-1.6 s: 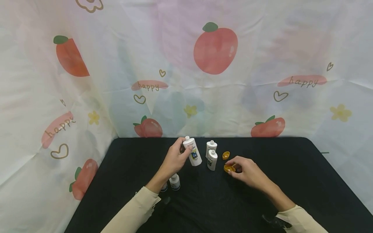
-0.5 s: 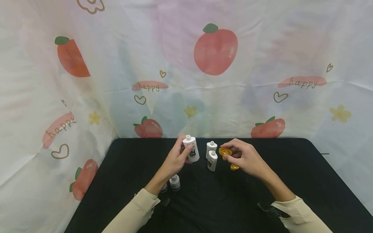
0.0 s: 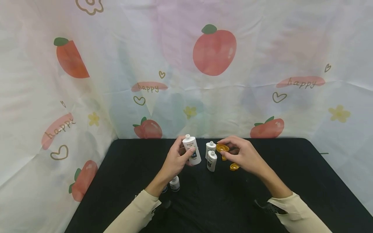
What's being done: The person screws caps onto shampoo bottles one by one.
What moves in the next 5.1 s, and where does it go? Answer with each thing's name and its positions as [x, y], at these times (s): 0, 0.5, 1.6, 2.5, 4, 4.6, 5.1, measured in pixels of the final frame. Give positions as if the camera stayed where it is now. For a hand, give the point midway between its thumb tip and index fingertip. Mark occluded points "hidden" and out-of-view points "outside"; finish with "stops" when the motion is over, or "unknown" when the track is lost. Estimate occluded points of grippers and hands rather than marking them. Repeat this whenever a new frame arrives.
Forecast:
white shampoo bottle: [192, 151] [194, 151] [198, 148] stops
gold oval bottle cap: [223, 148] [216, 142] [212, 131] [209, 126] [200, 131] stops
left hand: [201, 143] [203, 149] stops
right hand: [226, 149] [221, 143] [216, 131] [216, 128] [206, 133] stops

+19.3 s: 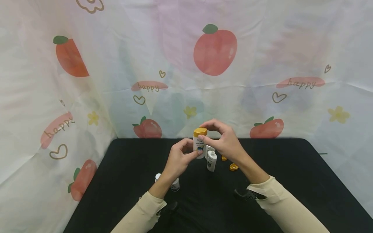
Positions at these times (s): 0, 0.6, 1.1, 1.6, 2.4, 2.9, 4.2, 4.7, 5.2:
white shampoo bottle: [199, 146] [200, 146] [199, 145] [200, 146] [200, 148] [199, 151] [194, 155] [194, 157] [194, 159]
gold oval bottle cap: [200, 131] [202, 132] [200, 131] [202, 131] [201, 133] [199, 135] [195, 142] [194, 143] [193, 146]
left hand: [208, 148] [208, 149] [207, 147] [208, 148] [207, 149] [206, 152] [201, 156] [200, 153] [200, 152]
right hand: [207, 133] [208, 134] [206, 132] [208, 133] [207, 135] [206, 137] [202, 143] [201, 145] [200, 147]

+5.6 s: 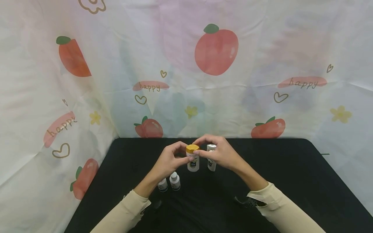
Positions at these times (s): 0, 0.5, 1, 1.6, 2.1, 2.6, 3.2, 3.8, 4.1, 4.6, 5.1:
white shampoo bottle: [193, 161] [191, 165] [189, 169] [190, 172] [189, 175] [187, 177] [189, 179] stops
gold oval bottle cap: [192, 148] [190, 154] [188, 158] [188, 162] [189, 164] [187, 167] [188, 169] [190, 170] stops
left hand: [199, 155] [197, 159] [196, 164] [196, 167] [196, 169] [193, 171] [194, 175] [196, 175] [198, 176] [200, 173] [204, 163]
right hand: [200, 149] [198, 155] [196, 158] [196, 162] [196, 164] [195, 166] [196, 169] [198, 169] [199, 169] [206, 166] [217, 161]

